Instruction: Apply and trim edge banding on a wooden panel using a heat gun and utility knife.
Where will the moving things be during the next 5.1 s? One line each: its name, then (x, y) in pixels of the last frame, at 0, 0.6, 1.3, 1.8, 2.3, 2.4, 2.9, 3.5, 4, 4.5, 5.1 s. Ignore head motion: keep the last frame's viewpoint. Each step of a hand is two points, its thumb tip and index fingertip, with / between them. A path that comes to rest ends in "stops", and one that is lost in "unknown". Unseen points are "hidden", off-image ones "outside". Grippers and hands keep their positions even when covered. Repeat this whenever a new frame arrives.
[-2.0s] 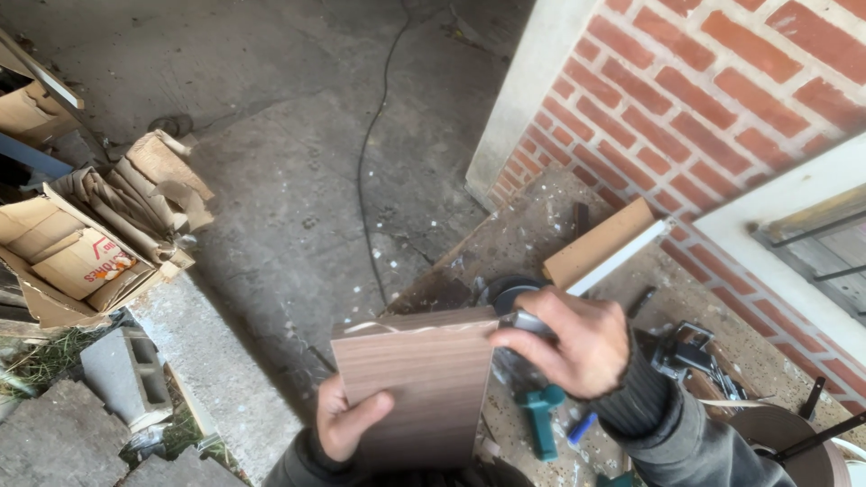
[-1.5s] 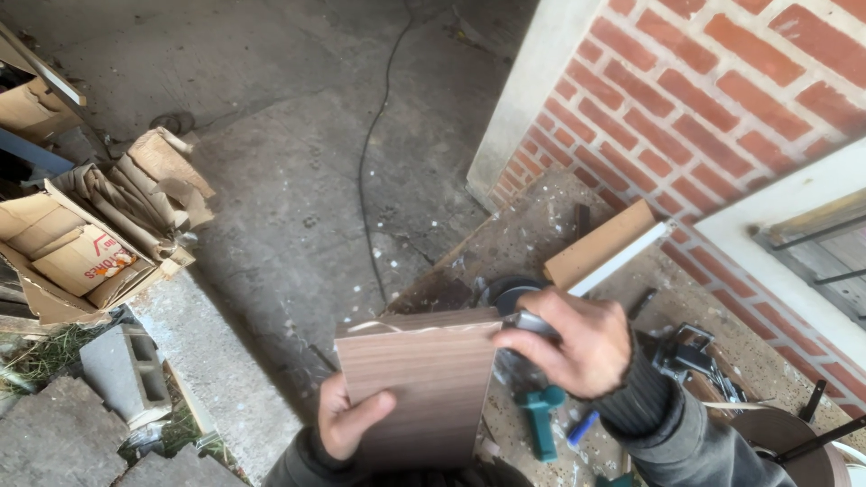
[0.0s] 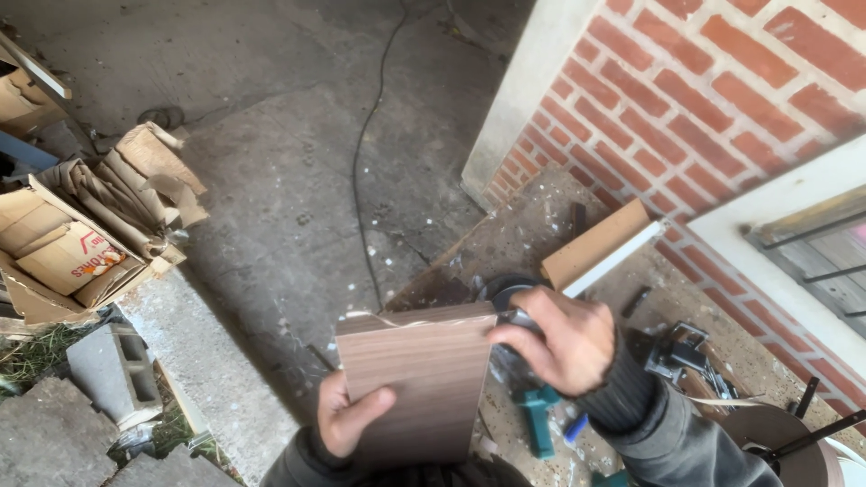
wood-grain panel with banded edges: (417, 388) (420, 386) (428, 369) (436, 361) (410, 342) (403, 334) (402, 329) (397, 330) (394, 333) (454, 366) (458, 362)
silver utility knife: (522, 318) (516, 314) (505, 262) (503, 334) (496, 440) (501, 443) outside (524, 460) (538, 428) (542, 269) (525, 332)
left hand: (386, 392)/(400, 363) (389, 391)/(403, 362) (399, 357)/(405, 335) (411, 343)/(413, 322) (392, 328)/(380, 299) (386, 322)/(376, 294) (386, 320)/(369, 282) (378, 322)/(360, 288) (370, 323)/(356, 286) (430, 335)/(436, 316) (440, 329)/(443, 313)
right hand: (498, 334)/(521, 309) (500, 326)/(522, 311) (496, 268)/(510, 266) (497, 339)/(508, 341) (494, 447)/(502, 449) (498, 449)/(506, 447) outside (498, 458)/(502, 454) (523, 435)/(537, 422) (537, 271)/(536, 267) (526, 331)/(529, 331)

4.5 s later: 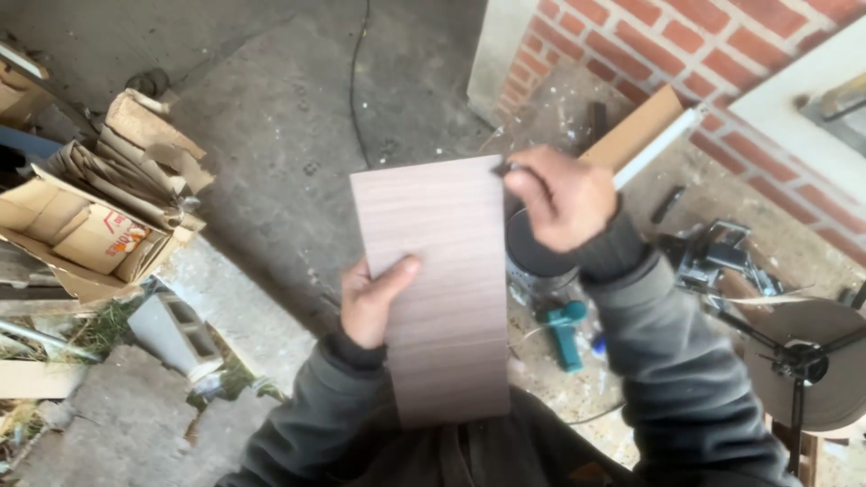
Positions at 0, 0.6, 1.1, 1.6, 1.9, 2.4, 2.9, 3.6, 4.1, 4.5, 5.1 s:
wood-grain panel with banded edges: (440, 291) (446, 286) (439, 250) (446, 251) (440, 237) (426, 247) (420, 266) (411, 265) (413, 298) (393, 267) (501, 251)
silver utility knife: (516, 169) (512, 243) (524, 369) (522, 378) (516, 369) (529, 373) (530, 375) (543, 368) (546, 405) (530, 378) (509, 339)
left hand: (408, 263)/(414, 243) (419, 256)/(424, 238) (416, 234)/(413, 215) (419, 231)/(417, 211) (419, 227)/(414, 201) (399, 232)/(394, 221) (380, 229)/(377, 207) (369, 238)/(372, 216) (356, 233)/(385, 219) (341, 233)/(363, 216) (478, 284)/(467, 272)
right hand: (509, 172)/(511, 168) (512, 242)/(517, 242) (522, 371)/(526, 365) (521, 378)/(522, 376) (518, 378)/(519, 375) (508, 392)/(516, 366) (510, 380)/(514, 359) (516, 388)/(518, 382) (528, 434)/(519, 413) (512, 401)/(505, 389) (507, 290)/(487, 293)

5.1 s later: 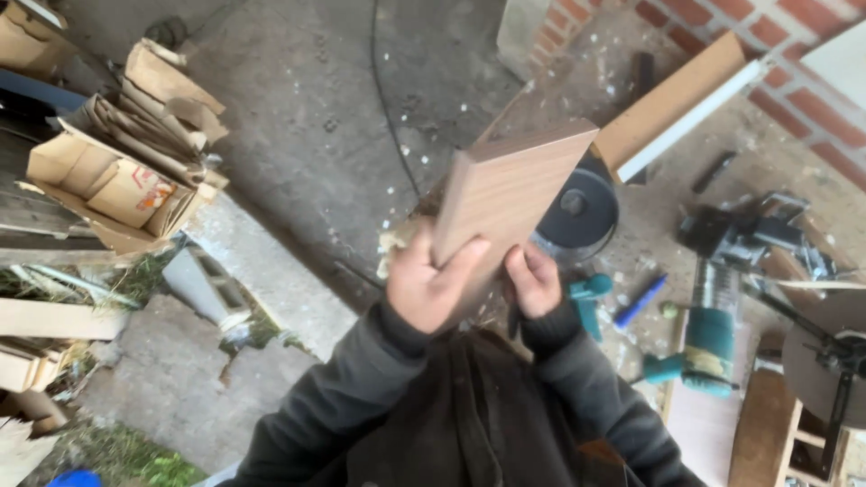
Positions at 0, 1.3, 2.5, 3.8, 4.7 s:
wood-grain panel with banded edges: (503, 210) (554, 279) (504, 306) (375, 319) (342, 296)
silver utility knife: (514, 300) hidden hidden (439, 314) (415, 284)
left hand: (476, 244)/(465, 233) (470, 328)/(464, 304) (452, 349)/(449, 311) (348, 353)/(361, 354) (305, 302)/(335, 295)
right hand: (512, 251)/(492, 254) (605, 245)/(554, 225) (538, 308)/(518, 266) (417, 307)/(408, 309) (380, 291)/(385, 299)

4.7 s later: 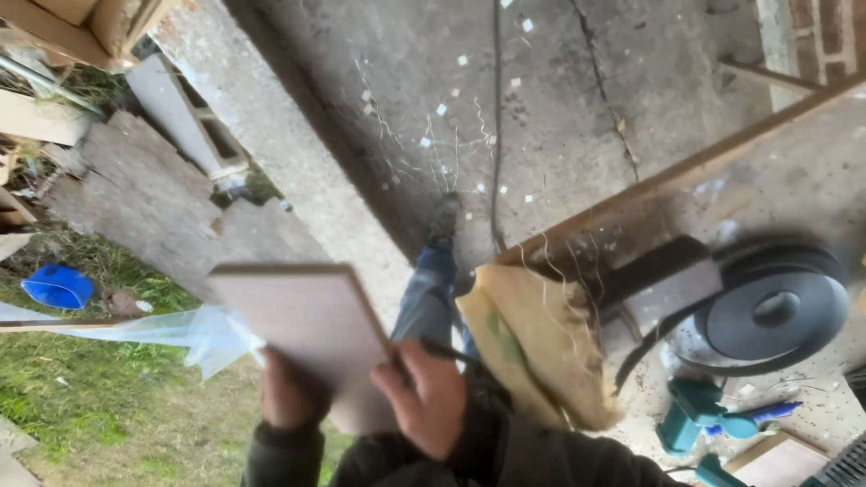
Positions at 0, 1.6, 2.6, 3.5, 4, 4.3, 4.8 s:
wood-grain panel with banded edges: (318, 338) hidden (325, 308) (352, 448) outside (367, 486) outside
silver utility knife: (433, 354) hidden (423, 333) (491, 454) (643, 374) (649, 341) (658, 317)

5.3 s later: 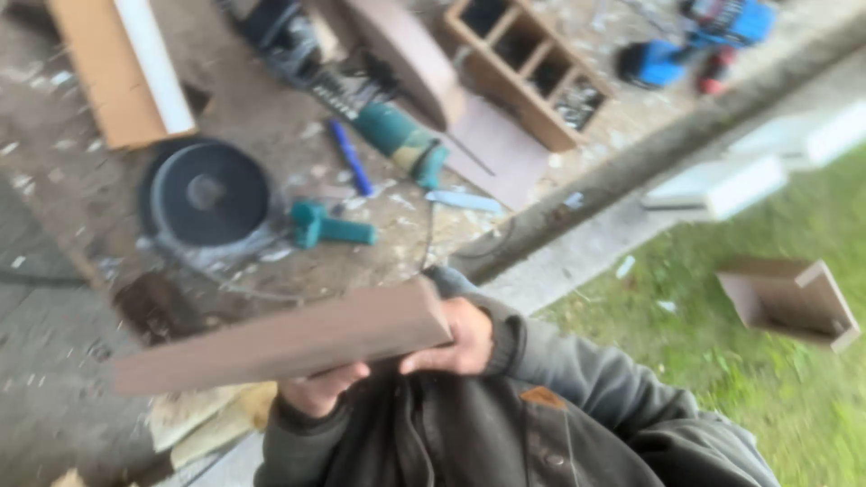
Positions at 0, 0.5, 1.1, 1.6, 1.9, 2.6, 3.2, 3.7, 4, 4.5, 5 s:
wood-grain panel with banded edges: (291, 341) (543, 339) (513, 255) (689, 46) (660, 62) (744, 170) (744, 170) (744, 170) (744, 170) hidden hidden
wood-grain panel with a raw edge: (484, 146) (484, 146) (484, 146) (484, 146) (484, 146) (484, 146) (397, 227) (426, 255) (440, 236) (465, 294) (324, 240)
left hand: (353, 366)/(320, 317) (488, 370)/(504, 353) (553, 262)/(534, 211) (495, 276)/(494, 260) (454, 313)/(450, 296) (436, 328)/(428, 319) (399, 272)/(366, 275) (393, 289)/(381, 283) (417, 301)/(410, 288) (355, 444)/(364, 390) (164, 407)/(154, 403)
right hand: (417, 370)/(397, 322) (600, 301)/(590, 282) (649, 292)/(652, 279) (716, 103)/(738, 100) (687, 97)/(711, 88) (546, 334)/(536, 320) (411, 266)/(434, 232) (437, 293)/(444, 268) (494, 324)/(476, 295) (513, 341)/(490, 320) (304, 359)/(280, 325)

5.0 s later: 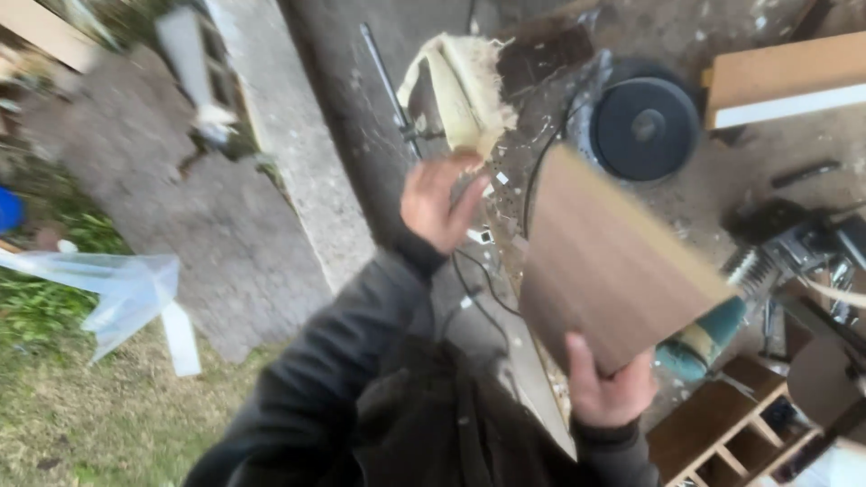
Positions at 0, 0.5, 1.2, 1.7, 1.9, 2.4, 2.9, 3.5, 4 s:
wood-grain panel with a raw edge: (609, 264) (528, 26) (449, 16) (442, 18) (421, 11) (425, 8) (422, 19) (403, 26) (443, 79)
pale yellow cloth: (463, 92) (453, 68) (429, 85) (429, 92) stops
metal vise handle: (390, 88) (390, 88) (390, 88) (414, 108) (410, 118) (406, 130) (453, 190) (460, 213) (462, 204)
left hand: (486, 190)/(480, 170) (460, 146)/(470, 133) (454, 158)/(450, 146) (386, 67)/(405, 74) (389, 73)/(407, 76) (414, 106)/(424, 105) (482, 249)/(490, 248) (460, 217)/(479, 236) (460, 188)/(471, 191)
right hand: (572, 339)/(611, 317) (525, 127)/(555, 111) (471, 97)/(507, 82) (470, 86)/(498, 78) (460, 82)/(486, 72) (465, 83)/(486, 72) (463, 91)/(482, 73) (455, 97)/(480, 77) (498, 224)/(524, 202)

